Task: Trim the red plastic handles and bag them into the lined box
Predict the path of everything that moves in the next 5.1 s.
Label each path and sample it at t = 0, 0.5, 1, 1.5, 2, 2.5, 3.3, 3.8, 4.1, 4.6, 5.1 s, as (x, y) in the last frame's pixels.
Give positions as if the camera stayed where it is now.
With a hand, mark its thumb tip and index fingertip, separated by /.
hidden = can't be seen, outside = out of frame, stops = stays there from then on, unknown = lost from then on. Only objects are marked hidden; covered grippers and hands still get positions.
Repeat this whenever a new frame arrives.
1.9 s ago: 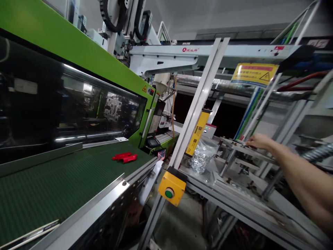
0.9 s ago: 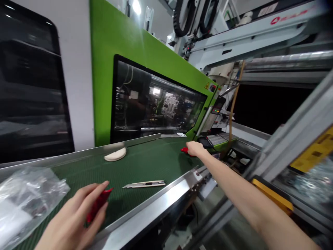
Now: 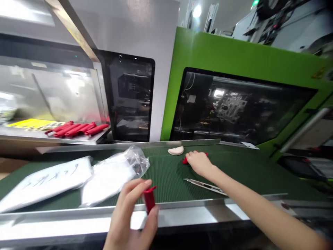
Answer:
red plastic handle: (149, 200) outside outside outside outside outside outside outside outside outside outside
red plastic handle: (187, 160) (194, 161) stops
white utility knife: (206, 186) (199, 184) outside outside outside outside outside outside outside outside outside
left hand: (151, 207)/(150, 186) outside outside outside outside outside outside outside outside outside outside
right hand: (186, 163)/(188, 158) (198, 185)/(199, 183) outside outside outside outside outside unknown

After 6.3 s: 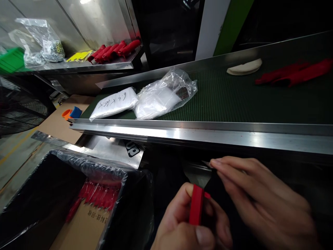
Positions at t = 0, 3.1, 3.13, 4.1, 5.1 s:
red plastic handle: (197, 210) (224, 62) (232, 63) (221, 102) (221, 102)
red plastic handle: (310, 73) (291, 71) (291, 71) (278, 178) (179, 215)
white utility knife: (232, 169) (306, 55) (305, 55) hidden (218, 180)
left hand: (203, 224)/(204, 207) (230, 67)/(235, 48) (235, 70)/(242, 50) (318, 183)/(314, 153) (173, 178)/(193, 191)
right hand: (230, 183)/(214, 169) (295, 58)/(286, 57) (294, 58)/(286, 58) (303, 175)/(258, 164) (219, 192)/(194, 182)

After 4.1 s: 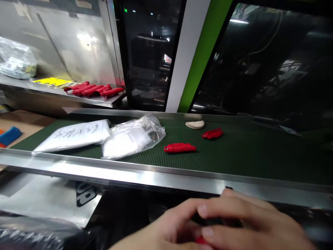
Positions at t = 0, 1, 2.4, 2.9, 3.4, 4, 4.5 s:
red plastic handle: (203, 242) outside outside outside outside outside outside
white utility knife: hidden (174, 245) outside outside outside (182, 242) (184, 247)
left hand: (216, 246)/(223, 212) (130, 249)/outside (131, 230)/(146, 249) (131, 217)/(146, 232) outside/(149, 248) outside outside
right hand: (218, 234)/(197, 224) outside outside unknown

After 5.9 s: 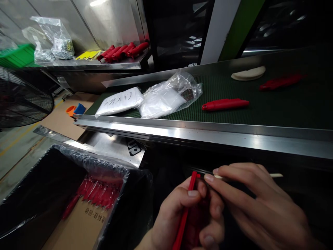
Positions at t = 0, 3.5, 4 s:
white utility knife: (232, 178) (231, 81) (231, 81)

